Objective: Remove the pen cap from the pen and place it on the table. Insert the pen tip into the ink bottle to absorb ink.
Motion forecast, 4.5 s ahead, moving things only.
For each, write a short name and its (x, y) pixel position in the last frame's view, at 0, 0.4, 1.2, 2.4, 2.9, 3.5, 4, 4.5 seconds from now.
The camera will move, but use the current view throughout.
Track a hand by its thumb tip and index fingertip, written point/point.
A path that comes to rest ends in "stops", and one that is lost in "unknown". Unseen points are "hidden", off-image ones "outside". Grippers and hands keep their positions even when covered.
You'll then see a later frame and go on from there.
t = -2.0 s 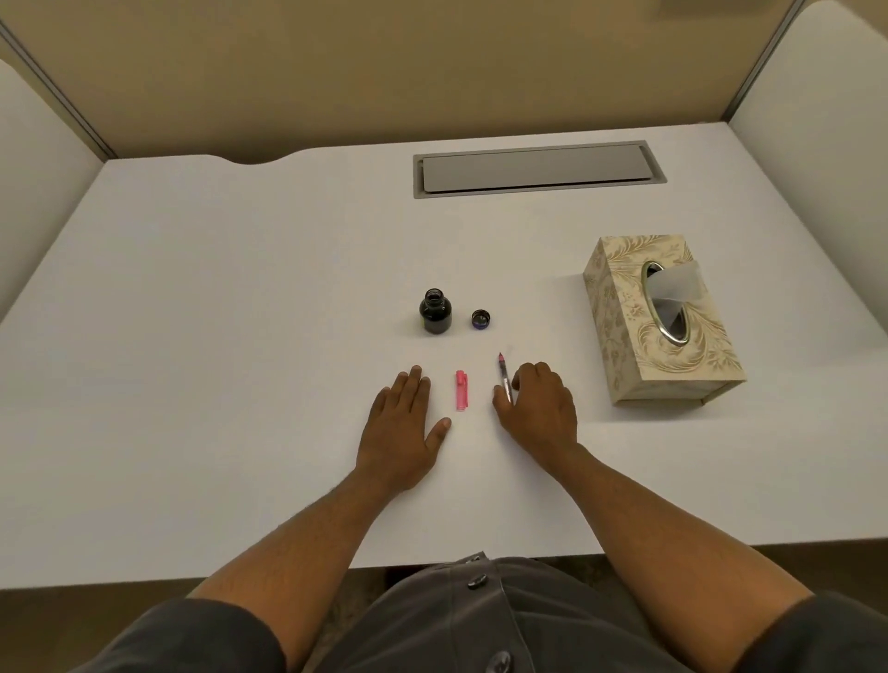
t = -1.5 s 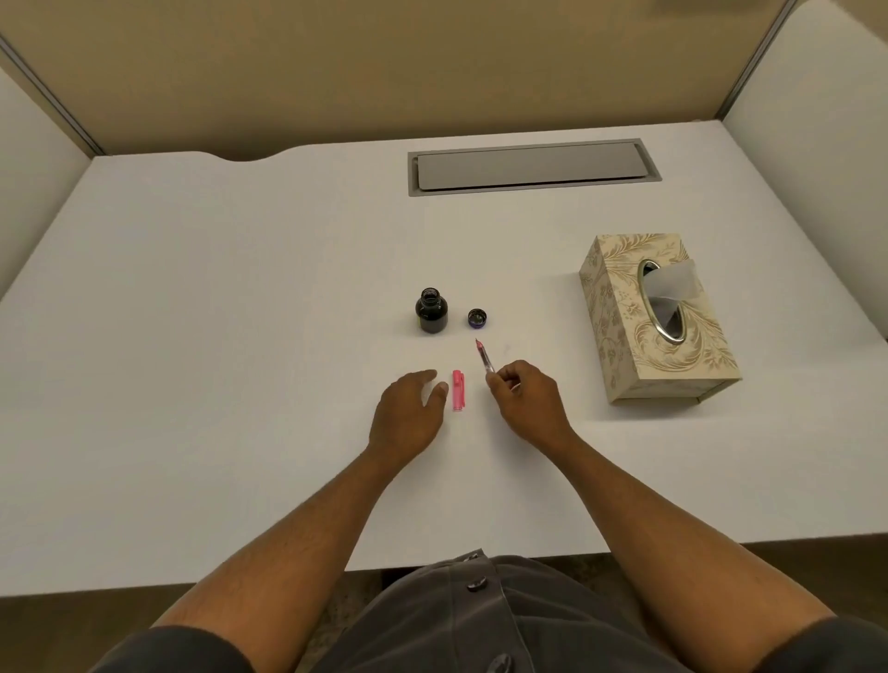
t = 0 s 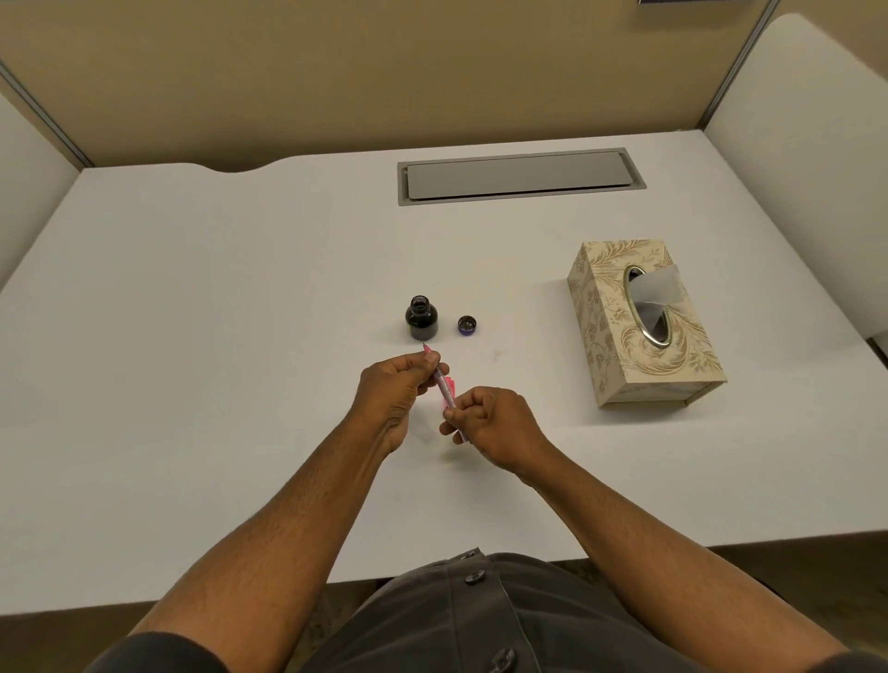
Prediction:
fountain pen with pink tip and red ink converter: (440, 379) (439, 377) (440, 379) (435, 376) (407, 358) (421, 375) (429, 381) (429, 379)
metallic pink pen barrel: (451, 402) (457, 408) (450, 396) (445, 396) (453, 431) (501, 387) stops
left hand: (435, 356)/(441, 360) (429, 353)/(437, 354) (429, 357)/(438, 356) (423, 352)/(432, 351) (392, 332)/(399, 331) (405, 345)/(415, 346) (419, 350)/(425, 352) (419, 349)/(425, 350)
right hand: (444, 410)/(448, 417) (456, 385)/(443, 412) (440, 390)/(444, 407) (437, 393)/(441, 403) (440, 415)/(438, 428) (494, 389)/(503, 392) (496, 386)/(509, 392) (486, 388)/(507, 386)

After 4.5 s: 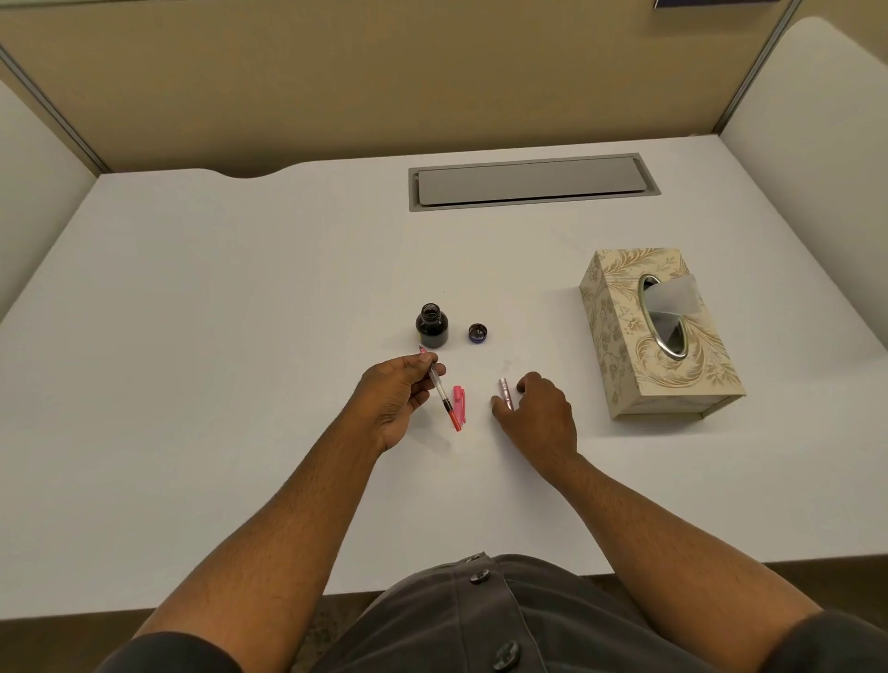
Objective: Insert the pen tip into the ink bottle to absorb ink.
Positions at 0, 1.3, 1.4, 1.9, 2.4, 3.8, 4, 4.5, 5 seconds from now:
right hand: (497, 398)/(518, 396) (456, 426)/(437, 446) (453, 431)/(439, 446) (441, 442)/(450, 444) (460, 432)/(437, 448) (455, 425)/(438, 442) (450, 430)/(445, 441) (444, 434)/(451, 439) (458, 429)/(442, 445)

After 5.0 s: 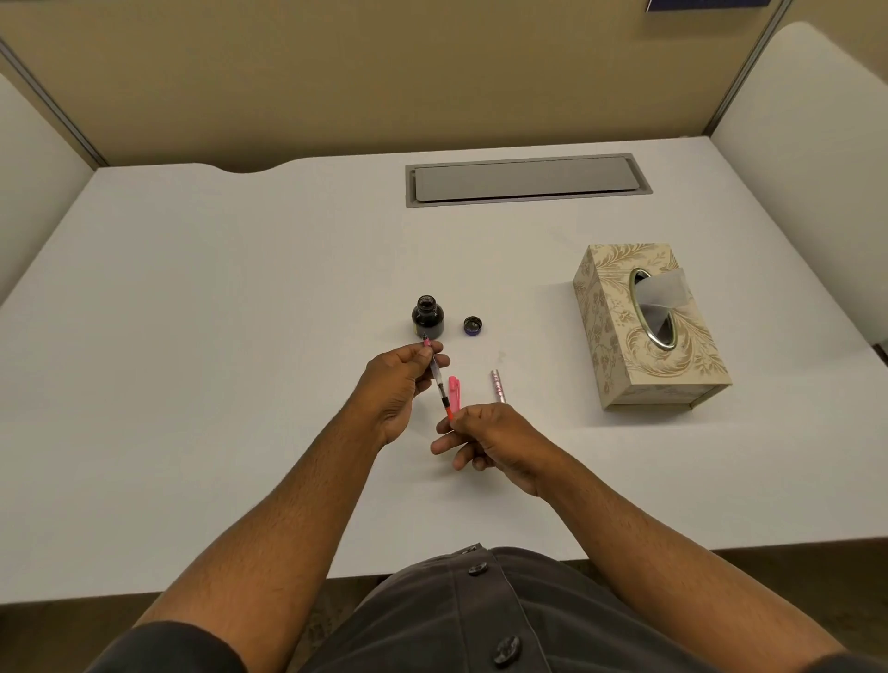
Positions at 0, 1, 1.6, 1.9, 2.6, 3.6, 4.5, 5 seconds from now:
right hand: (453, 417)/(437, 432) (452, 416)/(438, 430) (441, 425)/(452, 428) (454, 419)/(437, 429) (441, 431)/(453, 433) (442, 430)/(453, 434) (444, 410)/(448, 410) (448, 407)/(449, 408)

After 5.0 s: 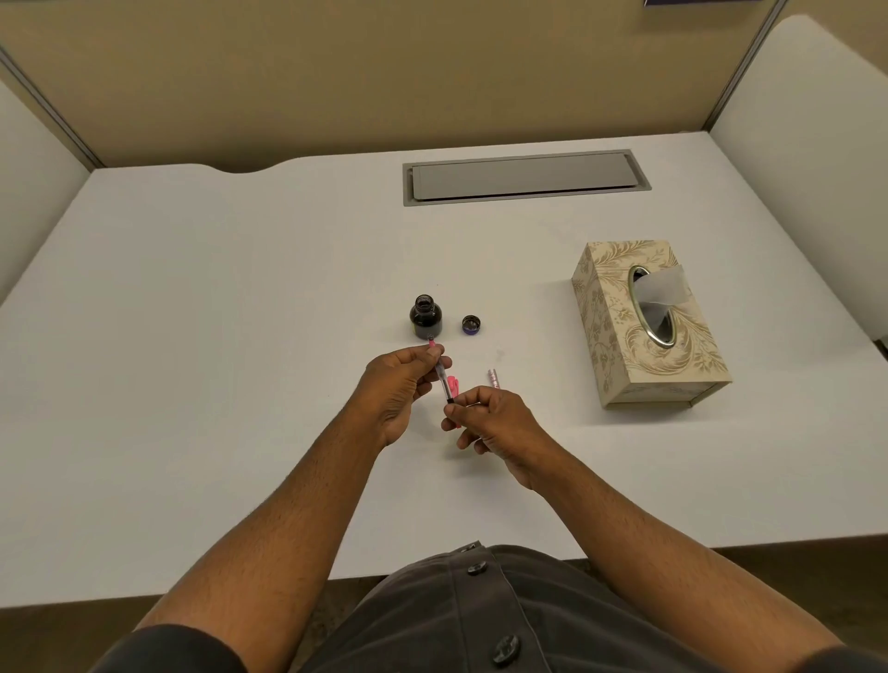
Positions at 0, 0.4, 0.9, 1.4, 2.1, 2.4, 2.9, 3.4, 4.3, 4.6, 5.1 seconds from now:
fountain pen with pink tip and red ink converter: (444, 379) (443, 376) (444, 367) (458, 327) (443, 267) (437, 269) (429, 272) (426, 284) stops
left hand: (437, 350)/(443, 350) (440, 351)/(443, 347) (439, 344)/(419, 337) (452, 316)/(465, 299) (442, 268)/(451, 262) (438, 271)/(440, 265) (432, 278)/(429, 272) (431, 293)/(426, 287) (431, 297)/(428, 291) stops
right hand: (446, 407)/(447, 408) (447, 404)/(448, 406) (456, 394)/(457, 396) (472, 333)/(473, 333) (449, 247)/(451, 245) (440, 244)/(440, 245) (424, 246)/(426, 248) (421, 256)/(422, 257) (421, 262)/(424, 266) (418, 262)/(423, 263) (418, 246)/(431, 250)

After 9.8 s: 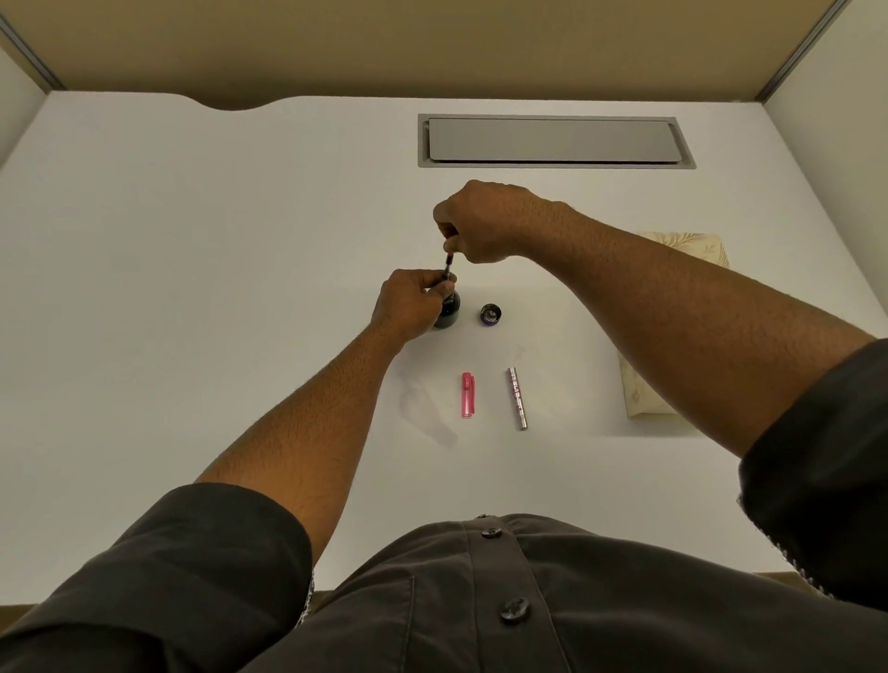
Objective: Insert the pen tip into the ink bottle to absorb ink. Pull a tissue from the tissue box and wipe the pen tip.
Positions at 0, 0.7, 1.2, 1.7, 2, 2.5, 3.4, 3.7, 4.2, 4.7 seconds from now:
fountain pen with pink tip and red ink converter: (447, 272) (448, 272) (446, 272) (447, 272) (447, 272) (449, 269) (470, 295) (477, 321) (473, 353) (497, 360)
left hand: (448, 281)/(450, 277) (448, 282)/(449, 277) (448, 281)/(449, 276) (448, 281)/(448, 276) (447, 283)/(448, 278) (451, 277)/(451, 268) (459, 299)/(475, 275) (460, 326)/(486, 300) (479, 349)/(464, 336) (508, 355)/(497, 337)
right hand: (447, 237)/(455, 232) (452, 235)/(452, 228) (435, 239)/(457, 232) (441, 238)/(455, 235) (439, 237)/(454, 236) (440, 237)/(459, 236) (495, 317)/(528, 346) (483, 358)/(496, 378) (477, 390)/(486, 412) (630, 306)/(639, 315)

